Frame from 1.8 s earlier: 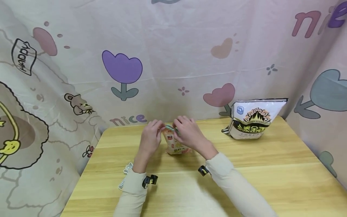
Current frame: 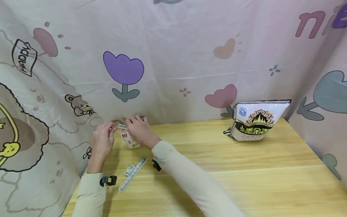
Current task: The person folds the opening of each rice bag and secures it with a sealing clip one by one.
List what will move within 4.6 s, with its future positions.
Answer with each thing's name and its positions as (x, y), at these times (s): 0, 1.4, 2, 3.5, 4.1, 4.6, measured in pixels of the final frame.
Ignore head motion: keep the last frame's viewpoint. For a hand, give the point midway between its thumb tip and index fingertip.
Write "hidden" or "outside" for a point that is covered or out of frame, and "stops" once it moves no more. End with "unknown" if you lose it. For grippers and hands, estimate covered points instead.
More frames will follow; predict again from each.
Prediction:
left hand: (111, 128) (145, 134) (169, 134) (229, 117) (251, 107) (256, 102)
right hand: (122, 126) (169, 133) (199, 133) (256, 120) (269, 108) (271, 102)

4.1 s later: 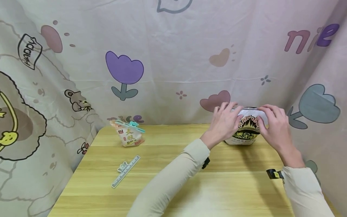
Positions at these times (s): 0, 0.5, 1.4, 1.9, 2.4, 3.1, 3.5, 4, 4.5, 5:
large white rice bag: (247, 126) (247, 126) (245, 128) (239, 131) (224, 136) (204, 142) (194, 144) (184, 145) stops
left hand: (241, 112) (246, 107) (240, 113) (232, 117) (218, 122) (195, 131) (184, 133) (175, 132) (172, 132) (168, 130)
right hand: (257, 114) (259, 108) (255, 112) (247, 115) (232, 120) (207, 126) (197, 127) (187, 128) (185, 128) (191, 126)

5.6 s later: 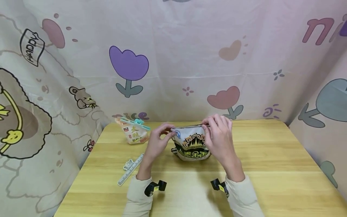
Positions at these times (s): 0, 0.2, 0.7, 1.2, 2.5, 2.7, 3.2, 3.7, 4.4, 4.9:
left hand: (173, 131) (173, 133) (172, 132) (171, 135) (178, 131) (178, 131) (178, 131) (177, 133) (171, 138) (171, 138)
right hand: (199, 125) (191, 126) (181, 129) stops

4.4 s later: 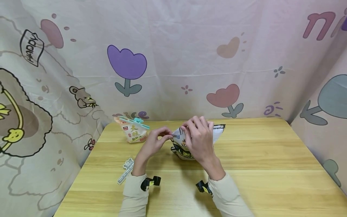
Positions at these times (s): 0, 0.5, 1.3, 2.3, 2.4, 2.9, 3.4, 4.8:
left hand: (169, 137) (169, 137) (176, 131) (174, 134) (172, 136) (168, 138) (167, 139) (158, 140)

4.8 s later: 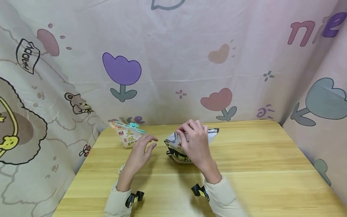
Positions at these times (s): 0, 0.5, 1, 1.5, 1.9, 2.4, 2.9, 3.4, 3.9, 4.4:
white sealing clip: (121, 169) (121, 169) (121, 169) (121, 169) (121, 169) (121, 169) (121, 169) (121, 169) (128, 173) (128, 174)
left hand: (153, 144) (150, 146) (144, 149) (137, 150) (131, 152) (126, 155) (123, 158) (124, 164) (124, 167) (123, 169)

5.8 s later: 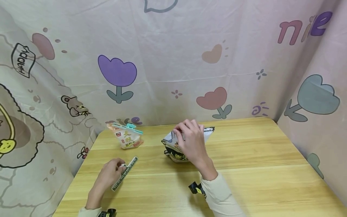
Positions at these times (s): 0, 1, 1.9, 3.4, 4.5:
white sealing clip: (125, 173) (129, 165) (135, 156) (145, 148) (149, 142)
left hand: (119, 167) (123, 162) (129, 154) (137, 146) (141, 140)

